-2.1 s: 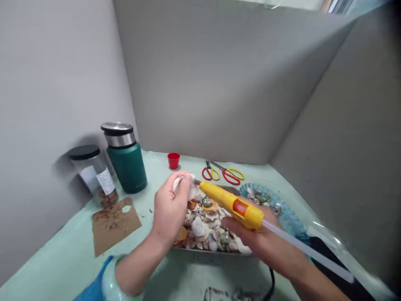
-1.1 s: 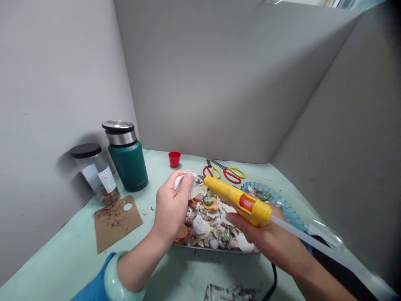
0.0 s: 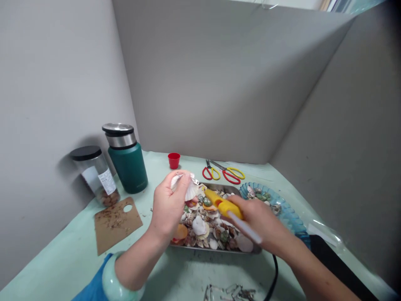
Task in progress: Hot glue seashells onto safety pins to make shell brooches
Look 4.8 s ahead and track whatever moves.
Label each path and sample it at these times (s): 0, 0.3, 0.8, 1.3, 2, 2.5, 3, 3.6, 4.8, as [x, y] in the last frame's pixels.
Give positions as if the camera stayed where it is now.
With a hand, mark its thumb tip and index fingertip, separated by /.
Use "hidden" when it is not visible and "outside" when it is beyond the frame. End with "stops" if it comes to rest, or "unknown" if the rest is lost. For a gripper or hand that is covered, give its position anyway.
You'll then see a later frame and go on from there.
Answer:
yellow hot glue gun: [224, 207] [212, 222] [222, 232] stops
white scallop shell with pin: [190, 186] [190, 189] [210, 204] [211, 207] [210, 207] [210, 202] [213, 195] [217, 206] [208, 208]
left hand: [191, 176]/[191, 178] [192, 175]/[191, 179] [215, 194]/[214, 196] [215, 198]/[215, 199] [216, 198]/[217, 200] [208, 186]/[214, 190] [216, 191]/[217, 191] [227, 210]/[229, 207] [217, 197]/[215, 200]
right hand: [226, 214]/[228, 212] [224, 233]/[224, 223] [224, 205]/[226, 213] [221, 207]/[228, 215] [221, 204]/[227, 215] [215, 208]/[221, 216] [224, 205]/[227, 213] [232, 212]/[227, 211] [218, 214]/[229, 222]

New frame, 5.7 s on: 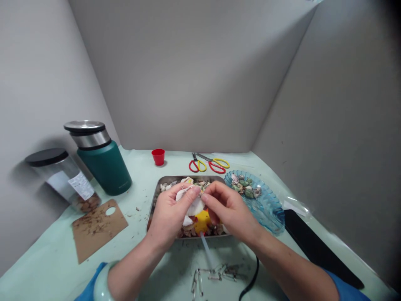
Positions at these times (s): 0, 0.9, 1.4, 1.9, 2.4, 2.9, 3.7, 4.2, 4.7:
white scallop shell with pin: [192, 201] [195, 186] [204, 195] [195, 187] [198, 186] [198, 187] [262, 178] [255, 175] [250, 180]
left hand: [199, 188]/[197, 193] [195, 184]/[199, 182] [194, 197]/[210, 191] [195, 186]/[197, 182] [187, 178]/[190, 179] [189, 182]/[187, 174] [198, 188]/[195, 188] stops
right hand: [202, 194]/[207, 201] [203, 193]/[209, 199] [217, 192]/[212, 191] [204, 195]/[210, 202] [205, 195]/[214, 204] [206, 194]/[214, 205] [267, 180]/[267, 184] [260, 178]/[262, 180] [253, 185]/[256, 187]

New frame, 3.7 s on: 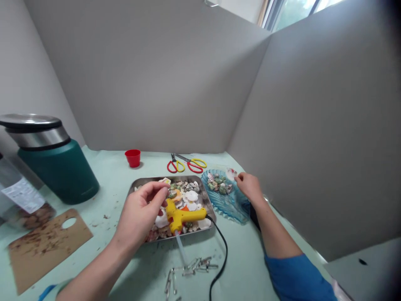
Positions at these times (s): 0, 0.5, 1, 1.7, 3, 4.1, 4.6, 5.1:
yellow hot glue gun: [179, 217] [179, 217] [179, 217] [179, 218] [209, 182] [248, 156] [227, 166] [207, 175]
white scallop shell with pin: [232, 176] [227, 174] [223, 178] stops
orange scallop shell: hidden hidden hidden hidden [158, 188] [148, 184] stops
right hand: [237, 177]/[236, 181] [231, 176]/[233, 178] [225, 182]/[228, 184] [196, 223]/[193, 210] [205, 194]/[198, 190] [227, 220]/[216, 203] unknown

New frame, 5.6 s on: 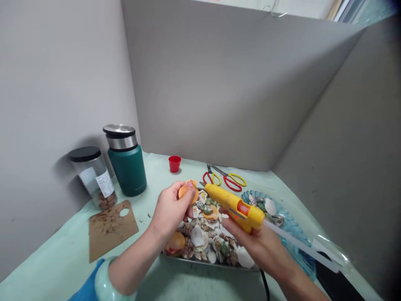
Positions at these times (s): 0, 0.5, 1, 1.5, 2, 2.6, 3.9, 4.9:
left hand: [195, 188]/[194, 195] [198, 190]/[196, 196] [197, 190]/[196, 195] [198, 190]/[197, 195] [199, 191]/[198, 194] [197, 191]/[196, 197] [198, 192]/[196, 201] [199, 192]/[194, 204]
right hand: [225, 220]/[219, 214] [222, 220]/[219, 216] [222, 221]/[220, 217] [222, 221]/[220, 217] [222, 220]/[220, 217] [224, 220]/[223, 217] [224, 220]/[226, 223] [224, 221]/[224, 220]

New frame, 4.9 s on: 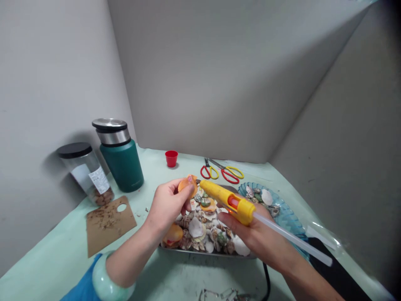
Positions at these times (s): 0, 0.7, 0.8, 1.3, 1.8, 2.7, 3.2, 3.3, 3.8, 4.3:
left hand: [195, 184]/[191, 196] [198, 187]/[198, 199] [199, 188]/[198, 199] [198, 188]/[200, 198] [198, 188]/[198, 199] [202, 188]/[196, 201] [201, 189]/[196, 201] [201, 189]/[196, 202] [202, 188]/[197, 201] [196, 185]/[190, 197]
right hand: [220, 212]/[220, 212] [219, 215]/[220, 217] [219, 215]/[221, 217] [219, 216]/[222, 218] [219, 216]/[224, 220] [220, 214]/[221, 215] [219, 214]/[220, 215] [217, 216]/[219, 217] [218, 214]/[219, 216] [223, 211]/[219, 203]

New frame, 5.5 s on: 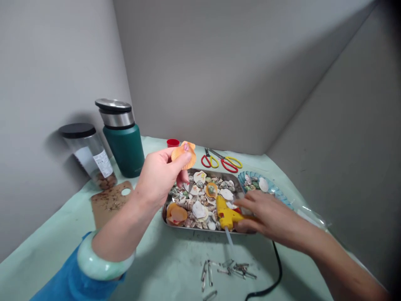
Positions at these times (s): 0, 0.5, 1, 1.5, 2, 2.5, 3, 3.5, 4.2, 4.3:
orange scallop shell: [184, 156] [185, 157] [200, 174] [213, 186] [215, 188] stops
silver safety pin: hidden hidden [223, 174] [220, 181] stops
left hand: [194, 156]/[191, 166] [195, 156]/[190, 171] [208, 171]/[202, 181] [221, 183]/[220, 187] [226, 184]/[221, 192] [222, 179]/[218, 192] [223, 181]/[217, 195] [224, 182]/[215, 199] stops
right hand: [237, 219]/[234, 208] [205, 204]/[204, 208] [231, 179]/[230, 184] [231, 182]/[228, 182] [229, 184]/[230, 185] [228, 184]/[227, 187] [229, 183]/[233, 193] [228, 183]/[234, 194] [228, 186]/[235, 196] [228, 187]/[235, 197]

